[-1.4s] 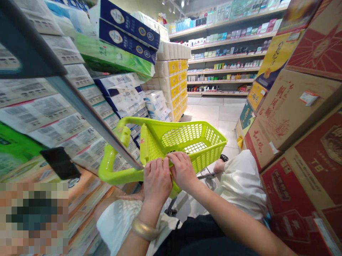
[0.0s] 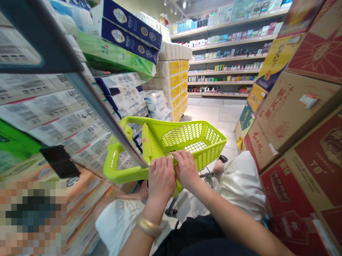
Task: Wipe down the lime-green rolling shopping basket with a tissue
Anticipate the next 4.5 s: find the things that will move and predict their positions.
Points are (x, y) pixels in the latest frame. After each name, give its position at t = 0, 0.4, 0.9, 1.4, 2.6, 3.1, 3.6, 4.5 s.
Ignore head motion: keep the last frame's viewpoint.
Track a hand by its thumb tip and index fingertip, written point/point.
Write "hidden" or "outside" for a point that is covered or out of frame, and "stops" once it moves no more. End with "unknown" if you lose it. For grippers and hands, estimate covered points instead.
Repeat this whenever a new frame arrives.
small white tissue: (174, 158) (182, 154) (182, 154) (184, 153) (180, 155) (192, 153) (189, 154) (177, 158)
left hand: (171, 169)/(171, 160) (170, 170)/(171, 159) (170, 170)/(171, 159) (170, 171)/(171, 159) (167, 171)/(169, 160) (163, 170)/(165, 160) (176, 172)/(179, 157) (174, 170)/(175, 158)
right hand: (180, 163)/(173, 154) (185, 161)/(178, 152) (185, 162)/(178, 153) (186, 160)/(179, 153) (185, 162)/(178, 153) (195, 159)/(188, 151) (193, 160)/(187, 152) (182, 162)/(175, 154)

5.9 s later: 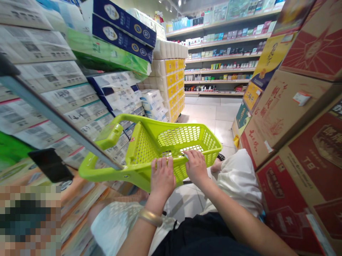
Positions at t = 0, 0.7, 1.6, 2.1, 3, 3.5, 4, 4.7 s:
small white tissue: (186, 155) (181, 156) (180, 157) (176, 158) (176, 159) (175, 159) (177, 158) (179, 157)
right hand: (189, 162)/(183, 153) (185, 162)/(178, 154) (185, 163)/(177, 155) (181, 164)/(173, 156) (178, 163)/(171, 158) (181, 164)/(174, 157) (178, 163)/(172, 157) (182, 162)/(175, 154)

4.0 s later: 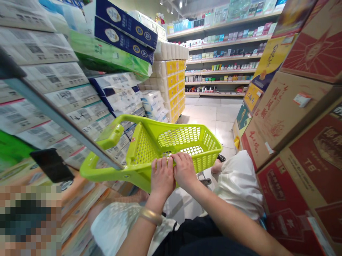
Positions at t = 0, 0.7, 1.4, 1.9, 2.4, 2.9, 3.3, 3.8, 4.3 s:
lime-green rolling shopping basket: (168, 151) (165, 151) (162, 150) (162, 151) (162, 151) (162, 151) stops
small white tissue: (177, 159) (179, 158) (191, 155) (185, 157) (182, 157) (184, 158) (197, 156) (193, 159) (186, 161)
left hand: (171, 170)/(172, 159) (166, 173)/(168, 159) (180, 173)/(183, 155) (179, 174)/(182, 157) (179, 175)/(182, 158) (179, 174)/(182, 158) (178, 173)/(180, 159) (177, 172)/(179, 161) (180, 164)/(179, 163)
right hand: (178, 163)/(172, 157) (182, 163)/(176, 155) (194, 159)/(188, 152) (188, 161)/(183, 155) (185, 161)/(180, 156) (188, 162)/(183, 155) (199, 161)/(193, 153) (195, 164)/(188, 155) (189, 166)/(183, 158)

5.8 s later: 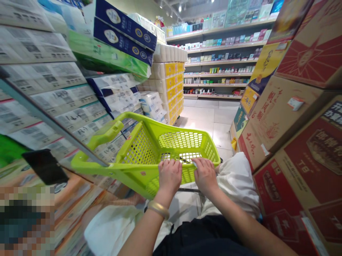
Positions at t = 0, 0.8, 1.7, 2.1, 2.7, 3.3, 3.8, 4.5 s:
lime-green rolling shopping basket: (161, 154) (170, 147) (170, 145) (170, 145) (170, 145) (171, 145) (170, 144) (173, 144)
small white tissue: (194, 163) (190, 164) (188, 174) (187, 175) (186, 177) (186, 179) stops
left hand: (181, 164)/(180, 167) (174, 158)/(175, 161) (176, 164)/(178, 162) (178, 165)/(178, 164) (177, 165)/(177, 166) (176, 166)/(176, 167) (175, 166)/(175, 167) (172, 165)/(174, 166)
right hand: (199, 169)/(191, 160) (194, 169)/(189, 160) (192, 183)/(185, 170) (193, 185)/(185, 172) (190, 183)/(183, 172) (190, 185)/(182, 173) (193, 185)/(183, 176) (192, 186)/(184, 179)

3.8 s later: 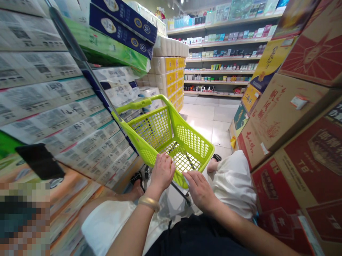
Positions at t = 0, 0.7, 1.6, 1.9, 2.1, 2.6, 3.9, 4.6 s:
small white tissue: (185, 178) (186, 179) (187, 165) (174, 168) (183, 167) (177, 171) (187, 167) (175, 172)
left hand: (173, 163)/(173, 164) (170, 162)/(172, 164) (172, 175)/(174, 170) (170, 173)/(172, 169) (167, 175)/(170, 172) (174, 176)/(174, 176) stops
right hand: (191, 183)/(182, 173) (191, 183)/(183, 176) (190, 170)/(183, 163) (178, 173)/(172, 166) (187, 172)/(180, 165) (182, 174)/(175, 167) (190, 172)/(183, 163) (181, 175)/(174, 167)

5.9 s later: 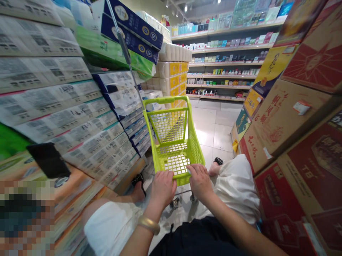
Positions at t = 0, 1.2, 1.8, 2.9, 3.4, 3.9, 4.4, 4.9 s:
lime-green rolling shopping basket: (174, 142) (174, 142) (170, 145) stops
left hand: (174, 180)/(174, 179) (174, 181)/(175, 179) (160, 180)/(157, 186) (177, 188)/(175, 186) (174, 189)/(172, 190) (171, 190)/(170, 191) stops
right hand: (191, 175)/(184, 167) (199, 173)/(191, 166) (184, 184)/(176, 178) (184, 181)/(171, 175) (179, 178)/(168, 173) (177, 180)/(166, 177) (176, 180)/(166, 177) (177, 177)/(167, 175)

